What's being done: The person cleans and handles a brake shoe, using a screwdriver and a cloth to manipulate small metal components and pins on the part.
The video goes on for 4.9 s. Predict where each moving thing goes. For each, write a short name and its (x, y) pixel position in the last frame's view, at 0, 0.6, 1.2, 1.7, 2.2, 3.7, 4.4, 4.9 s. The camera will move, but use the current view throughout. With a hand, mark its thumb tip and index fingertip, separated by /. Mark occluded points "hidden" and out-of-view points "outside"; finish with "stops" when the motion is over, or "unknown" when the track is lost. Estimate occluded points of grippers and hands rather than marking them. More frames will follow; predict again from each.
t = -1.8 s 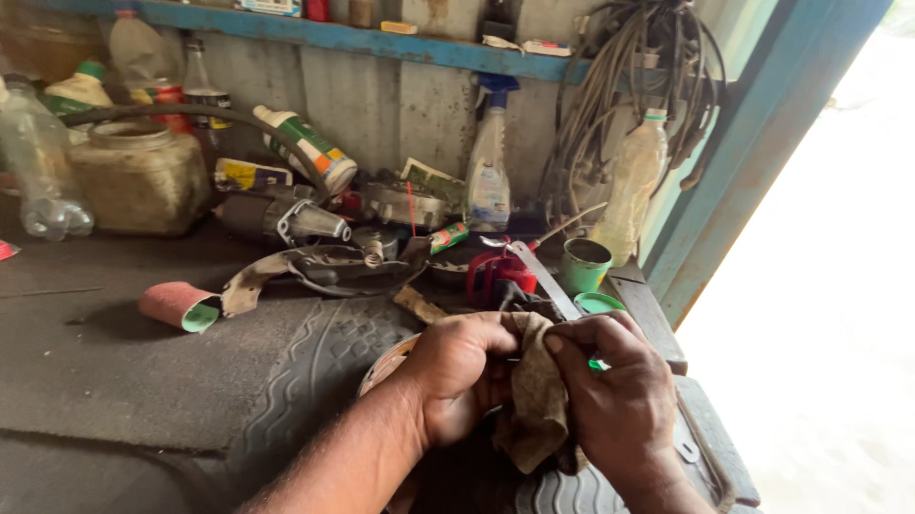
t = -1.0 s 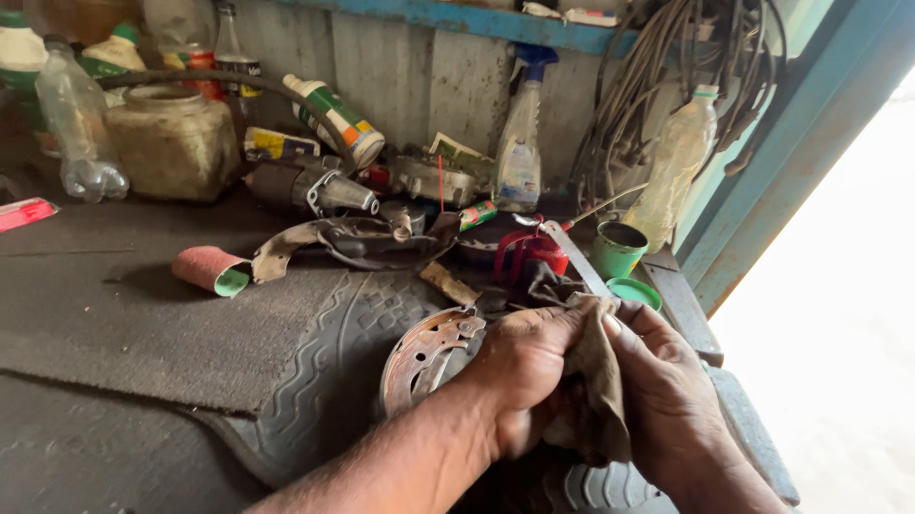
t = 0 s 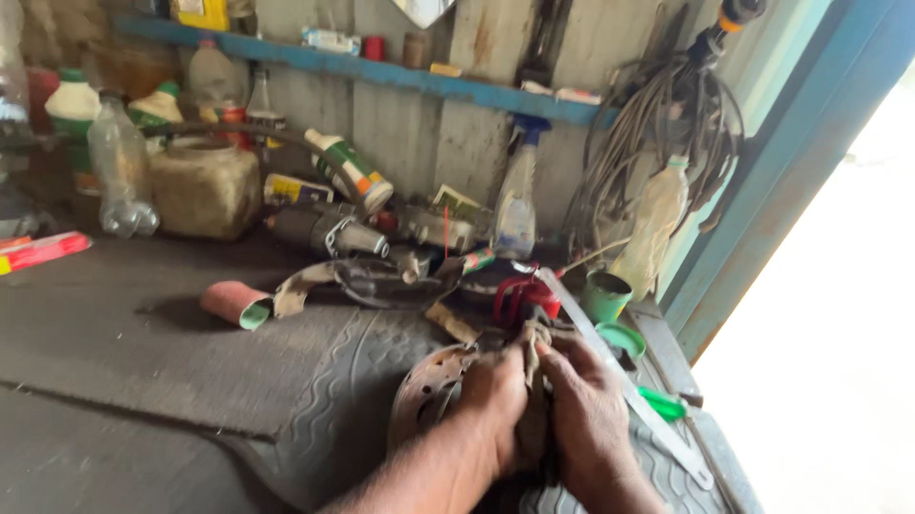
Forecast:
dirty beige cloth: (533, 393) (556, 411) (563, 392) (557, 406) (566, 389) (552, 383) (566, 400) (629, 437)
left hand: (522, 326)/(548, 350) (543, 332)/(552, 354) (541, 341)/(558, 354) (551, 344)/(560, 348) (546, 343)/(552, 359) (539, 335)/(549, 344) (564, 345)/(567, 356) (593, 376)/(599, 388)
right hand: (543, 342)/(529, 334) (560, 324)/(554, 357) (604, 334)/(587, 320) (579, 343)/(579, 342) (598, 336)/(585, 333) (561, 350)/(552, 347) (581, 344)/(574, 340) (620, 328)/(610, 331)

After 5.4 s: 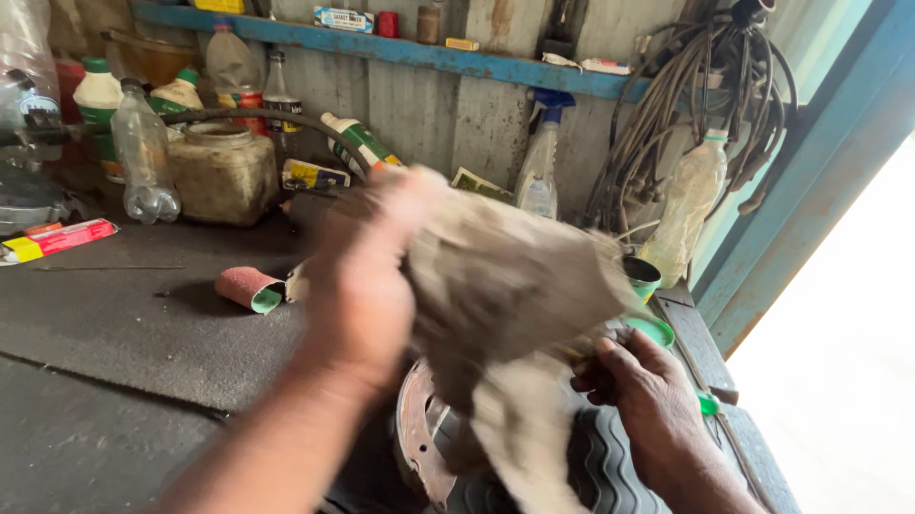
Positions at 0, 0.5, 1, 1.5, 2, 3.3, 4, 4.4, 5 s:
dirty beige cloth: (508, 314) (285, 340) stops
rusty brake shoe with lever: (415, 421) (415, 421) (431, 387) (429, 369) (428, 354) (460, 360) (480, 347) (478, 355) (492, 349)
left hand: (403, 219)/(431, 206) (424, 312)/(412, 288) (495, 342)/(486, 343) (494, 329)/(489, 333) (493, 309)/(498, 342) (513, 304)/(512, 323) (500, 317)/(525, 317) (506, 341)/(515, 322) (524, 342)/(526, 321)
right hand: (603, 342)/(589, 354) (572, 360)/(563, 372) (549, 364)/(542, 381) (510, 406)/(509, 420) (512, 417)/(500, 432) (547, 412)/(556, 413) (560, 366)/(555, 371) (549, 370)/(555, 372) (583, 349)/(580, 354)

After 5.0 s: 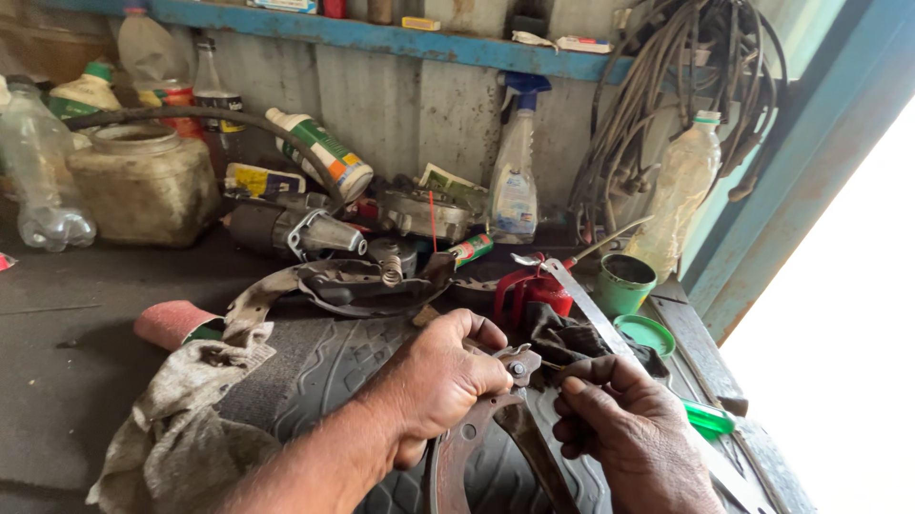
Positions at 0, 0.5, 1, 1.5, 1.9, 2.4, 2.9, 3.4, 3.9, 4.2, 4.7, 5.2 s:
rusty brake shoe with lever: (463, 431) (471, 439) (476, 436) (476, 441) (476, 438) (475, 441) (478, 442) (482, 437) (479, 435) (482, 444) (478, 461) (472, 448)
left hand: (504, 379)/(505, 349) (519, 371)/(510, 346) (520, 373)/(515, 340) (520, 365)/(514, 343) (515, 369)/(511, 341) (523, 366)/(512, 341) (525, 374)/(516, 343) (523, 369)/(525, 342) (517, 359)/(517, 349) (520, 363)/(519, 350) (520, 372)/(521, 355) (505, 369)/(508, 352)
right hand: (573, 377)/(569, 382) (570, 393)/(571, 363) (567, 408)/(539, 369) (566, 413)/(549, 375) (565, 408)/(552, 373) (586, 384)/(580, 368) (585, 392)/(569, 377) (576, 376)/(570, 359) (539, 377)/(550, 360) (541, 389)/(541, 377) (531, 387)/(535, 396) (559, 388)/(548, 397)

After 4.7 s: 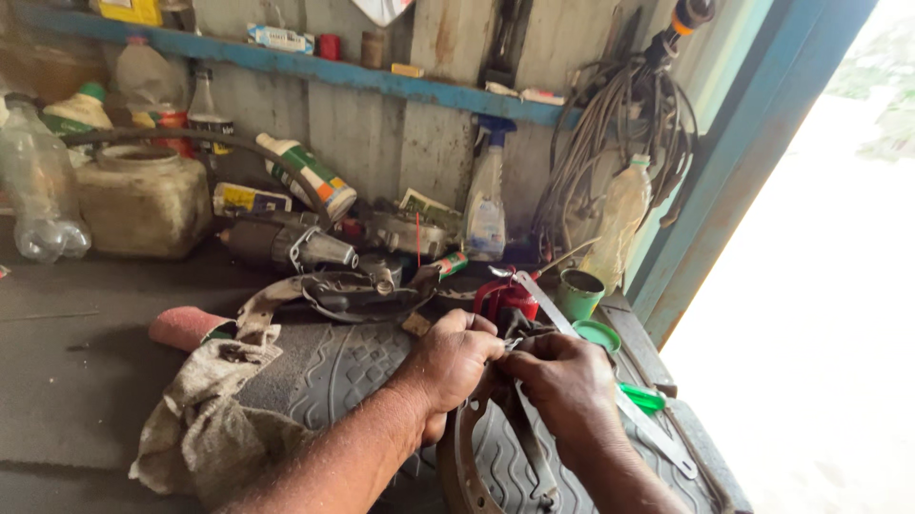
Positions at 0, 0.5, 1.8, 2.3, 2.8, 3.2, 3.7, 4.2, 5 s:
left hand: (499, 348)/(498, 338) (488, 347)/(488, 336) (488, 346)/(510, 354) (491, 347)/(501, 357) stops
right hand: (507, 360)/(510, 368) (528, 362)/(519, 370) (540, 402)/(530, 374) (554, 380)/(536, 367) (537, 375)/(530, 364) (518, 378)/(527, 366) (502, 376)/(510, 361) (496, 380)/(494, 360) (495, 381)/(498, 354)

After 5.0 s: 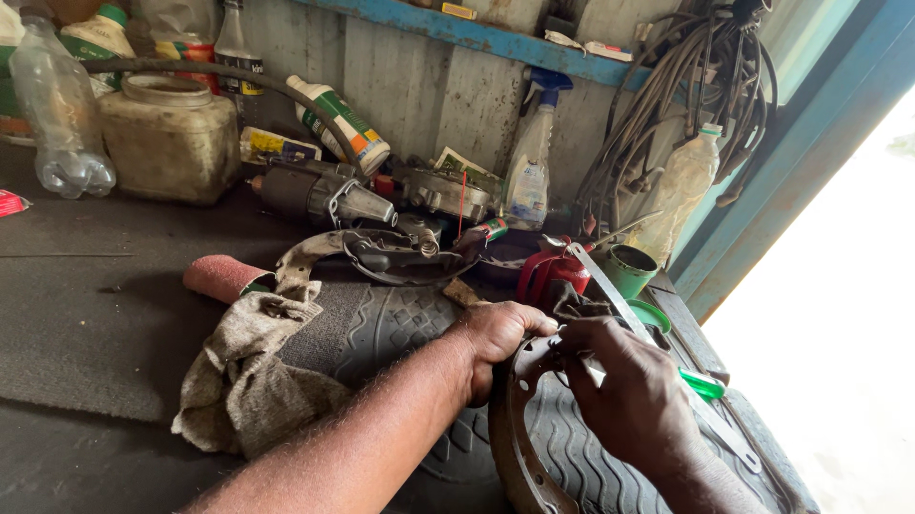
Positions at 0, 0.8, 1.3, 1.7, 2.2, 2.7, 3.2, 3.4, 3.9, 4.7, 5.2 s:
green-handled screwdriver: (695, 381) (695, 381) (695, 381) (695, 381) (695, 381) (695, 381) (695, 381) (695, 381) (695, 381) (695, 381) (661, 370)
left hand: (553, 324)/(559, 336) (555, 326)/(561, 340) (556, 324)/(560, 337) (555, 324)/(562, 339) (554, 325)/(563, 339) (556, 325)/(562, 340) (556, 324)/(562, 337) (558, 322)/(565, 337) (551, 349)/(550, 328) stops
right hand: (562, 359)/(568, 331) (571, 359)/(574, 355) (568, 362)/(571, 360) (570, 360)/(571, 355) (568, 361)/(569, 350) (562, 353)/(575, 352) (560, 350)/(569, 357) (562, 352)/(570, 358) (563, 357)/(572, 359) (570, 364)/(581, 361) (690, 381)/(677, 361)

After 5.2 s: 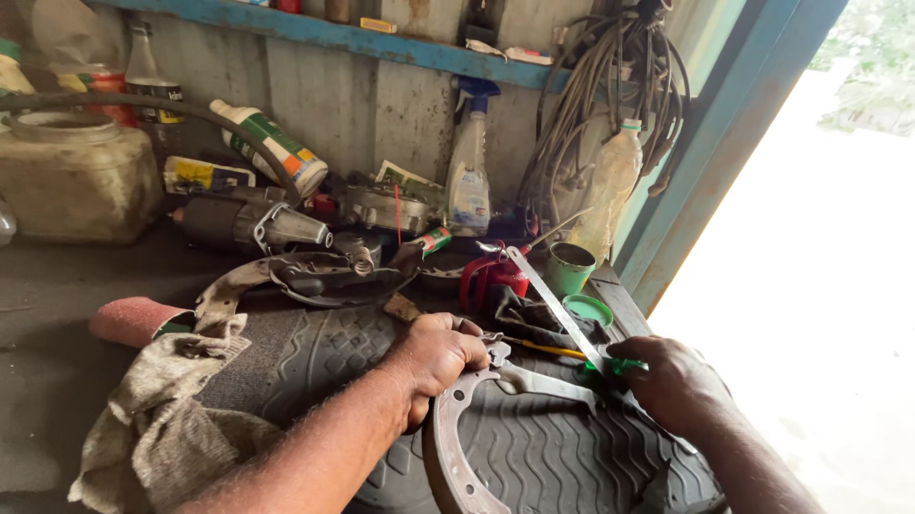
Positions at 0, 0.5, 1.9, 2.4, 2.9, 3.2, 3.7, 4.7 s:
rusty brake shoe with lever: (448, 411) (428, 411) stops
green-handled screwdriver: (600, 363) (602, 363) (604, 383) (627, 440) (610, 430) (609, 408) (618, 398) (612, 391)
right hand: (627, 371)/(616, 352) (623, 369)/(602, 349) (618, 411)/(604, 359) (556, 414)/(548, 392) (536, 402)/(536, 384) (515, 390)/(542, 396) (513, 383)/(533, 389) (502, 378)/(526, 384)

